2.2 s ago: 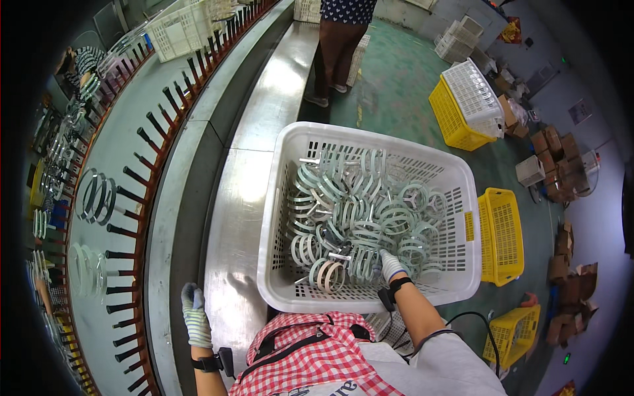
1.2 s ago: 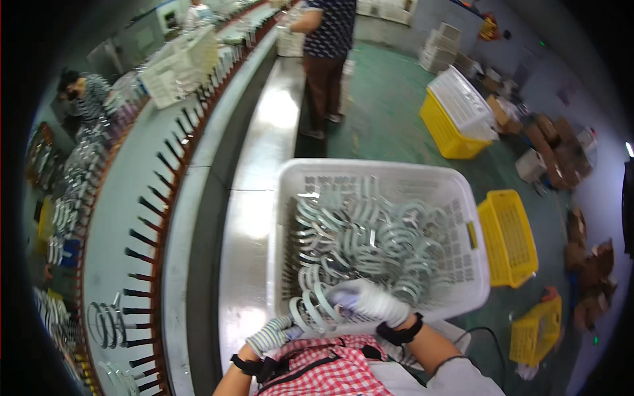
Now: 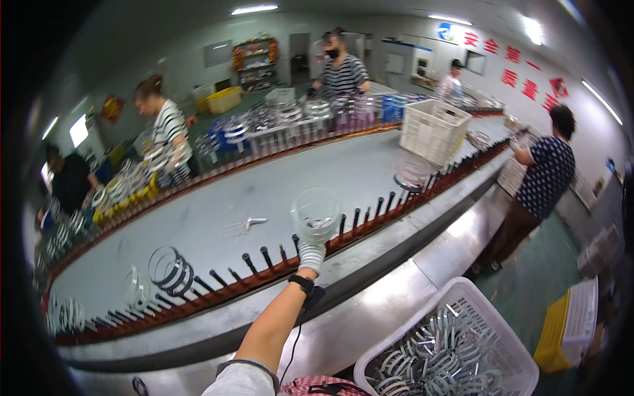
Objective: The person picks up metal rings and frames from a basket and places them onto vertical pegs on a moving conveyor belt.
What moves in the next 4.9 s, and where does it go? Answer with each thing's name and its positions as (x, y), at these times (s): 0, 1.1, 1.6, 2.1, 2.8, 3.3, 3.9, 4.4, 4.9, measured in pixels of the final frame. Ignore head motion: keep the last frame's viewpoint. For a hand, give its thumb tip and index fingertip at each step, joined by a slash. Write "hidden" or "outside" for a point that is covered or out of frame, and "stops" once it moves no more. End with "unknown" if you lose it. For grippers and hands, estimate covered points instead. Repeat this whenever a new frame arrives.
pale green ring frame: (317, 213) (346, 173) (346, 173) hidden hidden hidden hidden hidden hidden
pale green ring frame: hidden (492, 275) (457, 235) (359, 143) hidden hidden hidden hidden hidden
pale green ring frame: hidden hidden hidden (522, 334) (525, 363) (563, 329) hidden hidden hidden
left hand: (307, 221)/(312, 214) (419, 267)/(402, 243) (437, 252)/(441, 247) (378, 157)/(376, 144) (456, 242)/(444, 236) (520, 274)/(513, 271) (549, 335)/(564, 331) (541, 369)/(553, 368) (539, 390)/(547, 390)
right hand: (482, 393)/(476, 387) (507, 282)/(500, 281) (530, 270)/(533, 255) (543, 328)/(538, 331) (533, 370)/(529, 367) (559, 338)/(553, 340) (560, 394)/(560, 389) unknown

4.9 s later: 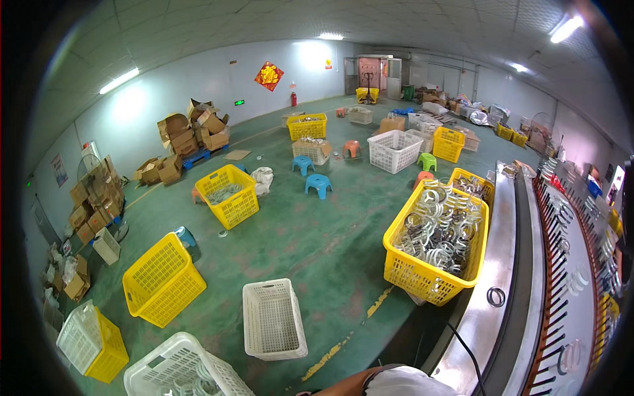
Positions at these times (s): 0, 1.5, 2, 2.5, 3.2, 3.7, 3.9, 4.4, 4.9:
right hand: (239, 387)/(233, 385) outside outside outside outside outside outside outside outside

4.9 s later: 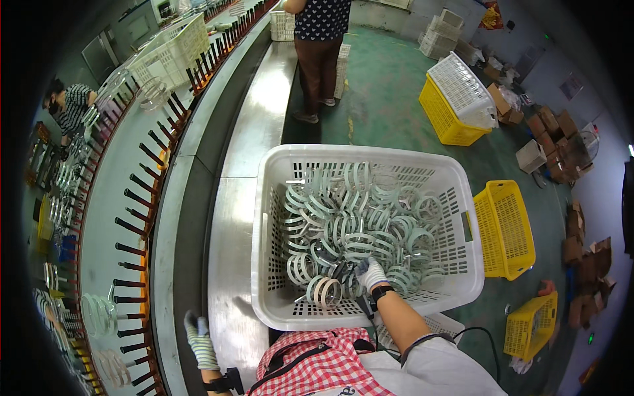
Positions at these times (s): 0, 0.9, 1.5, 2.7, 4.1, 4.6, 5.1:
pale green ring frame: (354, 277) (274, 268) (148, 230) (117, 243) (120, 283) (120, 283) hidden
pink and green ring frame: (324, 291) (324, 291) (327, 248) (333, 189) (303, 182) (254, 195) (155, 192)
left hand: (199, 320)/(190, 311) (255, 293)/(268, 297) (187, 241)/(187, 238) (138, 248)/(138, 248) (173, 283)/(166, 289) (248, 206)/(245, 195) (178, 186)/(174, 184)
right hand: (371, 256)/(366, 259) (325, 232)/(325, 238) (332, 237)/(335, 237) (335, 182)/(336, 183) (311, 177)/(311, 176) (251, 177)/(249, 176) (279, 137)/(278, 137)

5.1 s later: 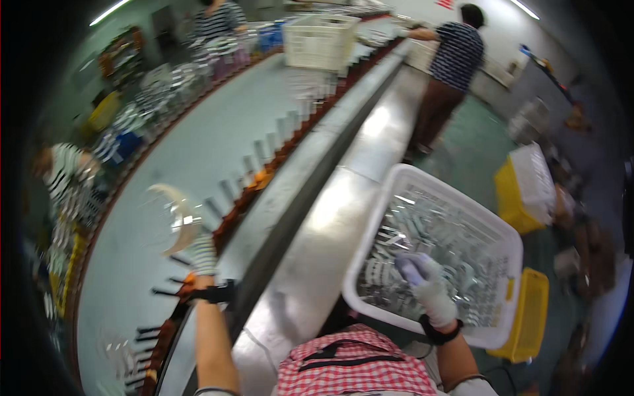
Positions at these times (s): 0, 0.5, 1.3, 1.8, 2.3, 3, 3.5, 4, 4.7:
pink and green ring frame: (176, 220) (129, 239) hidden hidden hidden hidden hidden hidden hidden
pale green ring frame: hidden (438, 242) (459, 213) (367, 229) (295, 174) (243, 134) (310, 79) (272, 108) (247, 126)
pale green ring frame: hidden hidden hidden hidden (420, 196) (447, 148) (427, 99) (431, 91) (432, 59)
left hand: (210, 233)/(205, 224) (163, 253)/(156, 246) (361, 250)/(357, 228) (362, 258)/(361, 269) (327, 186)/(325, 192) (264, 140)/(256, 142) (346, 106)/(341, 91) (263, 92)/(254, 99) (232, 104)/(218, 112)
right hand: (408, 264)/(404, 258) (443, 242)/(440, 245) (452, 223)/(450, 224) (426, 209)/(425, 209) (422, 196)/(420, 198) (448, 173)/(445, 178) (426, 146)/(422, 154) (429, 131)/(426, 138) (429, 102)/(425, 108)

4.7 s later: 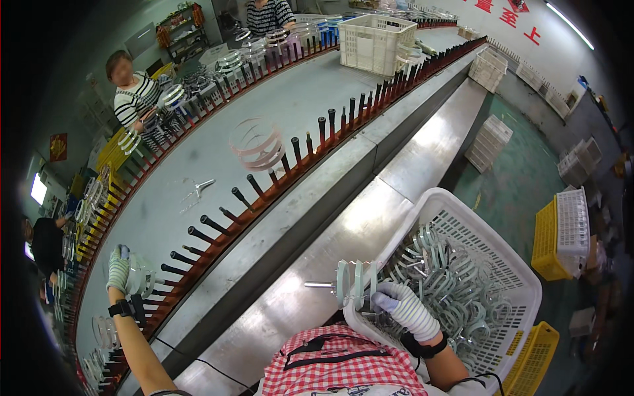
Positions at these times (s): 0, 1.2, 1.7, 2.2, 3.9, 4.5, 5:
pale green ring frame: (134, 277) (139, 245) hidden hidden hidden hidden hidden
pale green ring frame: (357, 284) (388, 79) (315, 88) (344, 92) (455, 17) stops
pale green ring frame: hidden hidden (478, 201) hidden (479, 42) (414, 27) (415, 31)
pale green ring frame: hidden hidden hidden hidden (481, 139) (500, 129) (495, 99)
left hand: (124, 248)/(122, 247) (364, 150)/(365, 151) (315, 113)/(309, 108) (337, 144)/(328, 135) (451, 93)/(447, 102) (388, 59)/(381, 57) (391, 66)/(383, 65)
right hand: (377, 297)/(370, 298) (459, 198)/(457, 184) (474, 239)/(470, 239) (484, 209)/(482, 203) (486, 140)/(486, 141) (506, 129)/(504, 132) (504, 101)/(502, 103)

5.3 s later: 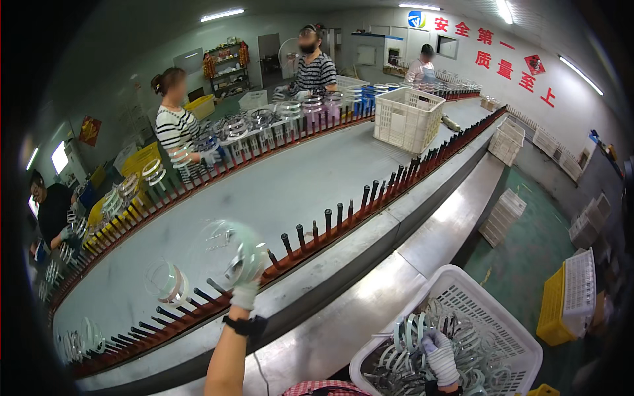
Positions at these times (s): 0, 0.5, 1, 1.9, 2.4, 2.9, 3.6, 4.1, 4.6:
pale green ring frame: (234, 252) (305, 197) (325, 209) (325, 209) hidden hidden hidden hidden hidden
pale green ring frame: (411, 334) (473, 304) (493, 245) (420, 145) (431, 146) (407, 152) (368, 145) (487, 102) (487, 102)
pale green ring frame: hidden hidden hidden hidden hidden (525, 269) (521, 256) (502, 209) (482, 186)
left hand: (261, 264)/(258, 251) (306, 228)/(300, 225) (371, 285)/(362, 278) (423, 168)/(423, 165) (410, 161)/(410, 161) (389, 176)/(382, 182) (350, 174)/(342, 171) (493, 220)/(488, 212) (498, 200)/(495, 207)
right hand: (426, 340)/(425, 339) (457, 328)/(455, 325) (455, 297)/(454, 294) (506, 267)/(505, 264) (517, 270)/(514, 270) (524, 277)/(523, 279) (525, 259)/(523, 262) (520, 210)/(516, 211) (502, 255)/(499, 259)

